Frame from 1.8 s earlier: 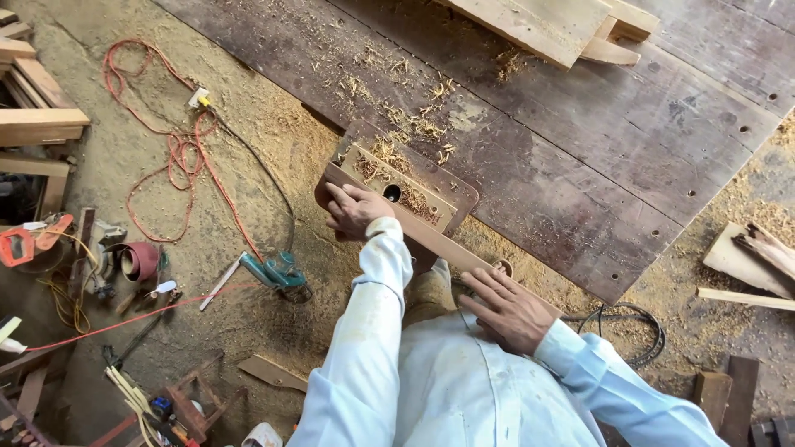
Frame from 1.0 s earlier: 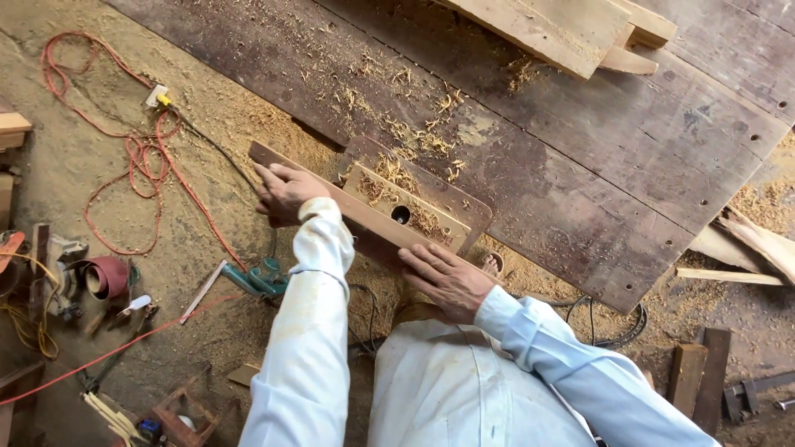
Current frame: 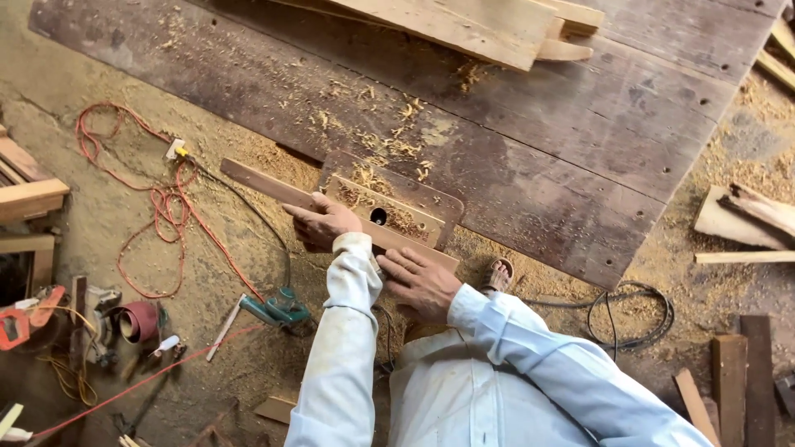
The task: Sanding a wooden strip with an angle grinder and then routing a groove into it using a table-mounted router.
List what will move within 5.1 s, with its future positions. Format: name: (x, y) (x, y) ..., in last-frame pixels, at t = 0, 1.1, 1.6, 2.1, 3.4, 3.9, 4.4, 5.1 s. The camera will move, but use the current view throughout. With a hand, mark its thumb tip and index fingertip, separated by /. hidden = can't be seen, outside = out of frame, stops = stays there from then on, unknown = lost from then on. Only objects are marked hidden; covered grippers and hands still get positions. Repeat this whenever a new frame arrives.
reddish-brown wooden strip: (338, 215) (233, 178) (229, 340) (612, 409) outside outside outside outside
left hand: (315, 193)/(285, 205) (221, 163)/(185, 173) (201, 424)/(248, 396) outside/(483, 441) (662, 347)/(668, 304) unknown
right hand: (394, 308)/(386, 284) (295, 271)/(280, 241) (276, 395)/(283, 326) (715, 343)/(671, 348) (778, 214)/(782, 141) outside (780, 212)/(746, 195) (772, 261)/(768, 262)

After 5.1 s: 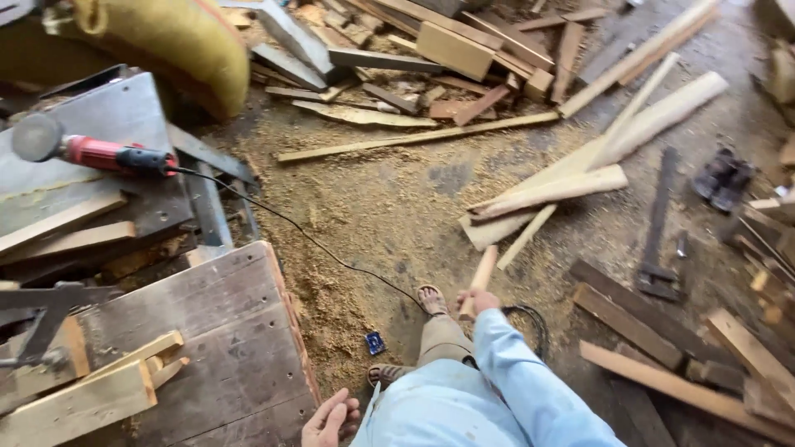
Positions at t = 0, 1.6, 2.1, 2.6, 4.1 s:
reddish-brown wooden strip: (478, 283) (81, 405) stops
reddish-brown wooden strip: (50, 223) (50, 223) (10, 236) (20, 257) outside
right hand: (462, 292)/(461, 295) (119, 272)/(106, 271) (80, 225)/(94, 224) (121, 292)/(102, 264) (421, 402)/(404, 392)

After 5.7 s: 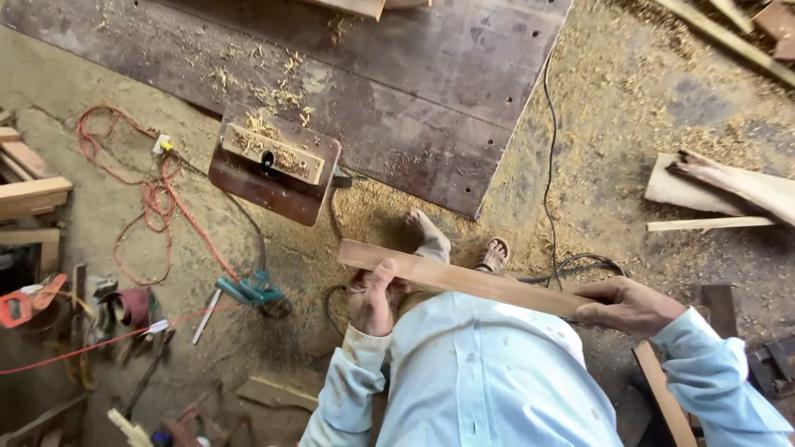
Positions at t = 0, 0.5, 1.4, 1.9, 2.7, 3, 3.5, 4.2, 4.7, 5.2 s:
reddish-brown wooden strip: (472, 283) (456, 268) (386, 223) (378, 219) (365, 215) (356, 210) (345, 208) (347, 205) (341, 199) (335, 196)
left hand: (391, 261)/(395, 271) (362, 241)/(355, 243) (310, 196)/(297, 197) (297, 192)/(285, 193) (283, 188)/(274, 188) (276, 183)/(266, 183) (267, 183)/(258, 183) (258, 175)/(251, 176) (251, 168)/(245, 170) (245, 166)/(239, 167)
right hand: (577, 315)/(558, 307) (534, 301)/(531, 299) (458, 256)/(455, 247) (451, 249)/(449, 244) (438, 240)/(439, 235) (429, 237)/(431, 232) (417, 235)/(419, 226) (377, 267)/(341, 248) (372, 259)/(343, 243) (365, 257)/(339, 240)

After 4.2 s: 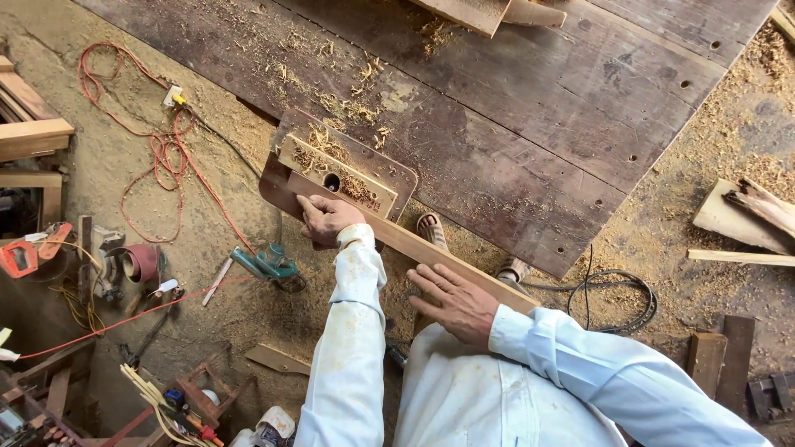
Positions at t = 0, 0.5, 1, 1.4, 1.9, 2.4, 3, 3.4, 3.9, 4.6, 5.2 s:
reddish-brown wooden strip: (410, 245) (403, 236) (396, 232) (388, 228) (380, 223) (370, 217) (355, 213) (342, 205) (330, 198) (313, 190) (305, 186)
left hand: (312, 199)/(301, 195) (304, 191)/(296, 188) (298, 187)/(288, 183) (291, 182)/(282, 179) (282, 177)/(273, 174) (275, 175)/(264, 170) (261, 167)/(250, 166) (250, 163)/(240, 159) (242, 157)/(231, 153) (225, 150)/(213, 146) (271, 155)/(240, 165)
right hand: (438, 318)/(405, 299) (432, 307)/(404, 289) (425, 305)/(399, 284) (418, 300)/(394, 279) (405, 293)/(383, 272) (391, 284)/(371, 265) (381, 282)/(353, 260) (374, 278)/(338, 253) (367, 274)/(329, 245) (354, 265)/(316, 236) (335, 262)/(309, 234)

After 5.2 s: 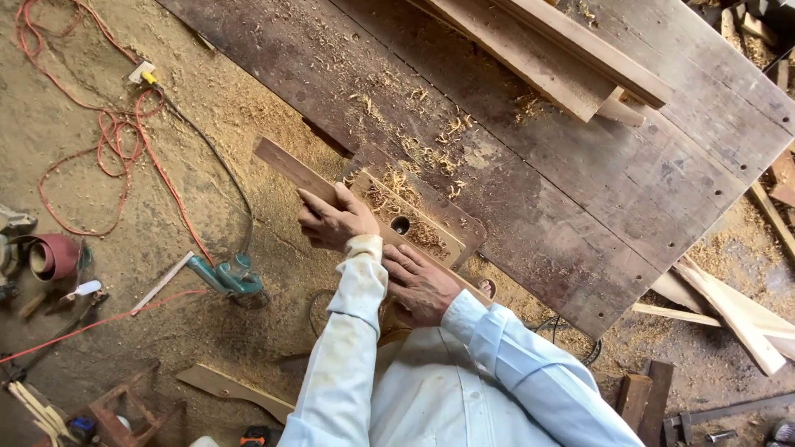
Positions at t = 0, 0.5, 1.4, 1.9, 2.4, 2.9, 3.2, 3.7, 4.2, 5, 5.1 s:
reddish-brown wooden strip: (370, 225) (363, 218) (356, 214) (351, 208) (342, 199) (326, 189) (310, 180) (294, 168) (282, 161) (178, 275) (286, 338)
left hand: (335, 186)/(299, 191) (332, 182)/(293, 188) (325, 174)/(285, 180) (319, 171)/(281, 173) (310, 165)/(273, 166) (292, 152)/(256, 152) (282, 143)/(246, 144) (310, 146)/(258, 140) (301, 158)/(251, 144) (200, 261)/(181, 252) (283, 321)/(278, 313)
right hand: (392, 308)/(373, 277) (413, 319)/(394, 290) (413, 313)/(396, 286) (399, 302)/(394, 277) (393, 305)/(383, 280) (377, 293)/(365, 261) (367, 284)/(357, 253) (356, 274)/(346, 243) (344, 262)/(329, 235) (319, 418)/(297, 394) (343, 414)/(330, 376)

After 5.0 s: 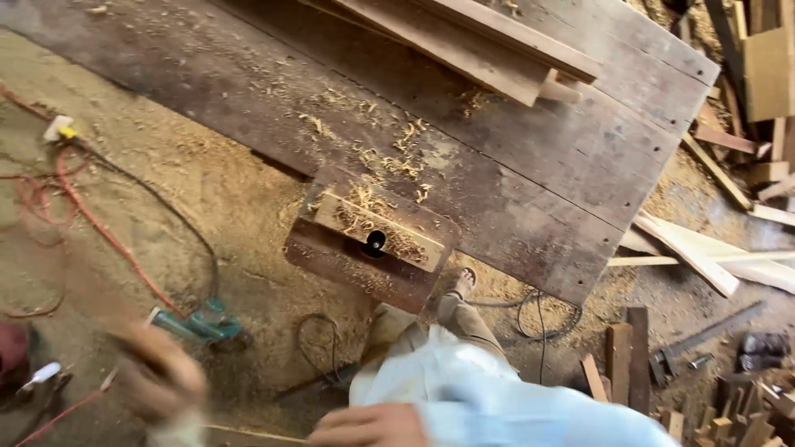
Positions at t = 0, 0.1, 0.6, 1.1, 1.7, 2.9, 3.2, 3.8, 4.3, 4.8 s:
reddish-brown wooden strip: (143, 348) (278, 383) (538, 382) (546, 353) (498, 315) (473, 302) (462, 296) (455, 292) (435, 285) (425, 280)
left hand: (165, 326)/(140, 322) (270, 366)/(264, 359) (485, 371)/(470, 343) (471, 368)/(463, 351) (432, 286)/(406, 285) (392, 273)/(372, 271) (380, 270)/(362, 267) (358, 260)/(341, 259) (337, 250)/(322, 249) (324, 242)/(308, 242)
right hand: outside/(303, 442) outside/(334, 415) (582, 385)/(599, 380) (598, 373)/(605, 372) (551, 338)/(551, 343) (527, 323)/(533, 334) (518, 320)/(525, 330) (504, 365)/(479, 349) (470, 365)/(442, 333) (454, 364)/(427, 325)

